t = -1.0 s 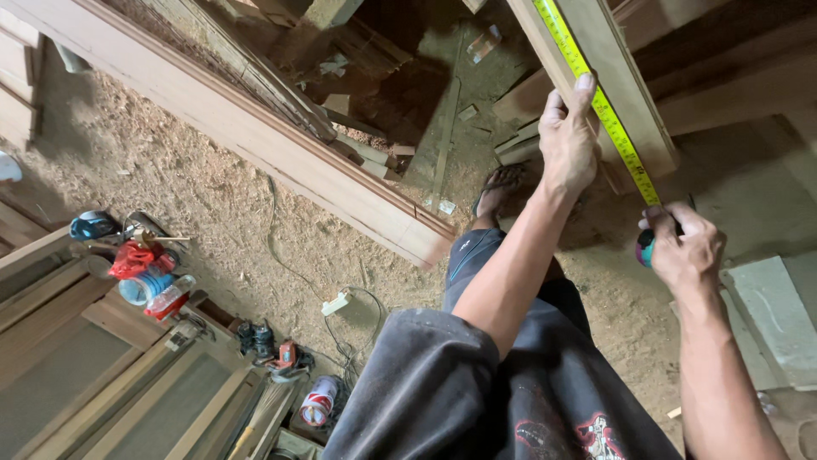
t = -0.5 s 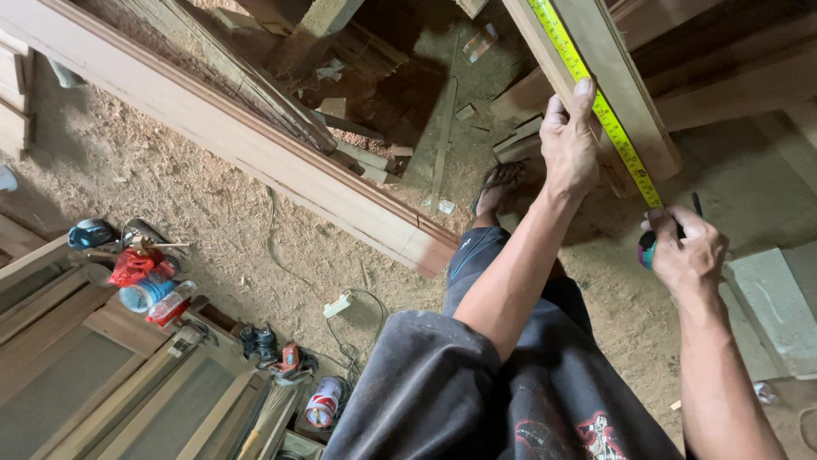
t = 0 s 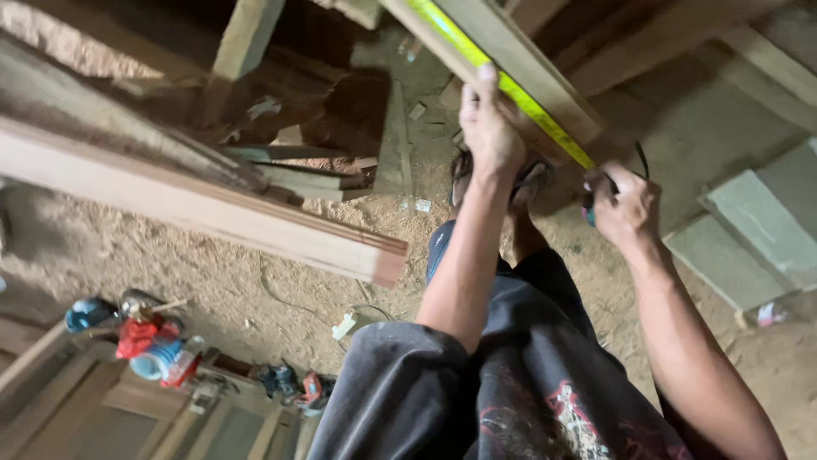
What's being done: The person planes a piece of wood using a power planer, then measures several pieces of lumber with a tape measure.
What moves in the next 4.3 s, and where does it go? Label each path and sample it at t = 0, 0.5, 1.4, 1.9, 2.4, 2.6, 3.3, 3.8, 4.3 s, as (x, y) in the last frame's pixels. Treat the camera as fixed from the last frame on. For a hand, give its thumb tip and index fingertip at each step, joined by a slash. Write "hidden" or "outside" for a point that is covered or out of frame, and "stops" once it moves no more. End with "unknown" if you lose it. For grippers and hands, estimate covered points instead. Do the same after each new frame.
tape measure with yellow blade: (531, 109) (533, 110) (527, 107) (529, 108) (531, 102) (534, 96) (537, 105) (521, 98) (609, 127)
left hand: (486, 78)/(497, 89) (492, 76)/(481, 69) (484, 73)/(485, 63) (484, 75)/(483, 61) (488, 67)/(495, 74) (490, 57)/(496, 58) (491, 68)/(505, 82) (481, 65)/(488, 63) (462, 37)/(473, 72)
right hand: (605, 184)/(589, 186) (595, 175)/(589, 189) (595, 174)/(587, 182) (593, 173)/(588, 187) (601, 174)/(598, 181) (608, 170)/(606, 183) (605, 179)/(600, 192) (600, 182)/(590, 184) (636, 233)/(623, 239)

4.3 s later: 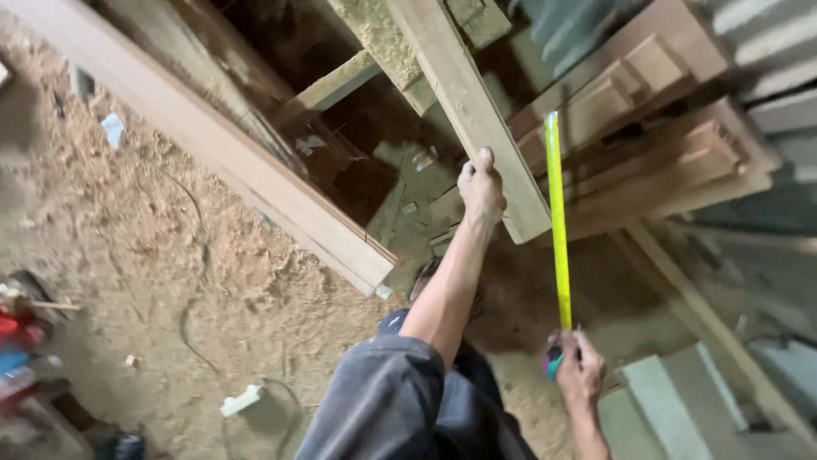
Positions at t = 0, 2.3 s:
tape measure with yellow blade: (560, 256) outside
left hand: (484, 151)/(484, 176) outside
right hand: (569, 343)/(557, 348) outside/(2, 201)

